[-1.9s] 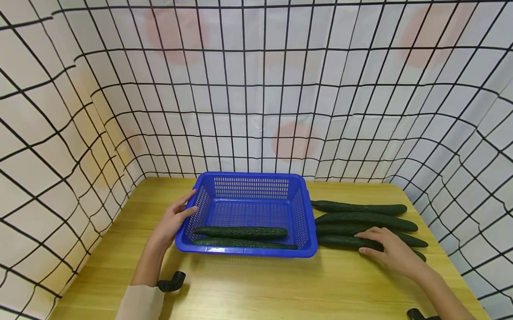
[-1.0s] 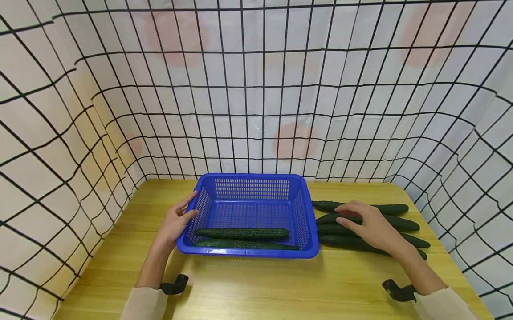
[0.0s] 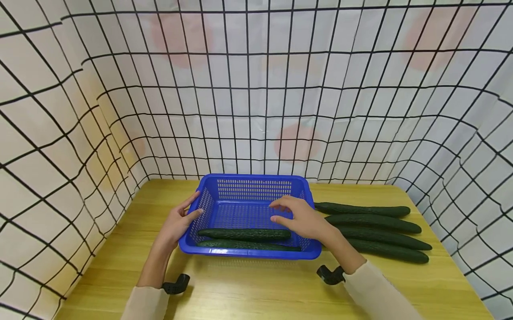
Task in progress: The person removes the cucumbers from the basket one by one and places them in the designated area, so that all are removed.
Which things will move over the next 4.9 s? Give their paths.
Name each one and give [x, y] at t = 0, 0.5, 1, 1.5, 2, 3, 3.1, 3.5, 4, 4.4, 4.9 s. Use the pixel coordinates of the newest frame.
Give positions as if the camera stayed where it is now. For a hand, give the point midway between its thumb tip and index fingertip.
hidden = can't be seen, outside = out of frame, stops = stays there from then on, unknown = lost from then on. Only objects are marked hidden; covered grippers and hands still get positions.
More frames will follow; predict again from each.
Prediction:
dark green cucumber: [244, 234] [244, 234] [244, 234] [244, 234] [249, 236] [253, 216] [257, 213] [273, 209] [299, 208] [322, 211] [350, 219]
right hand: [273, 213] [254, 219] [252, 227] [252, 234] [255, 236] [256, 217] [259, 214] [276, 209] [303, 207] [327, 211] [356, 219]

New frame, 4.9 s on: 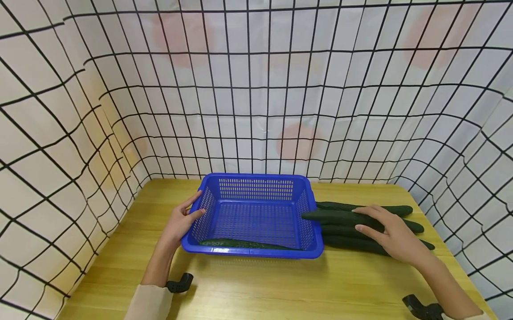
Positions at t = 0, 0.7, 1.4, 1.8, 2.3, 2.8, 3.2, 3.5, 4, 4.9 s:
dark green cucumber: [352, 219] [372, 242] [374, 258] stops
right hand: [358, 218] [383, 242] [371, 255] [369, 252] [368, 255] [366, 245] [349, 229] [332, 220] [296, 218] [253, 225]

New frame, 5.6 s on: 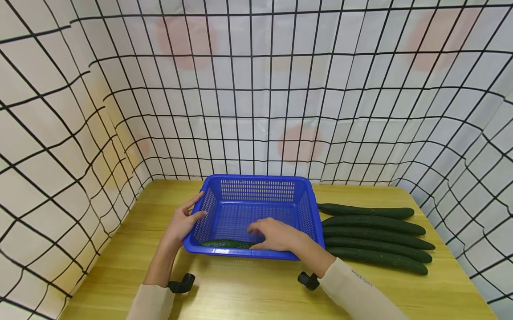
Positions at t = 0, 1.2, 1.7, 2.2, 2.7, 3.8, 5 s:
dark green cucumber: [249, 245] [257, 239] [263, 232] [272, 216] [301, 212] [371, 227] [383, 267]
right hand: [252, 242] [256, 239] [255, 233] [268, 218] [298, 213] [366, 225] [373, 264]

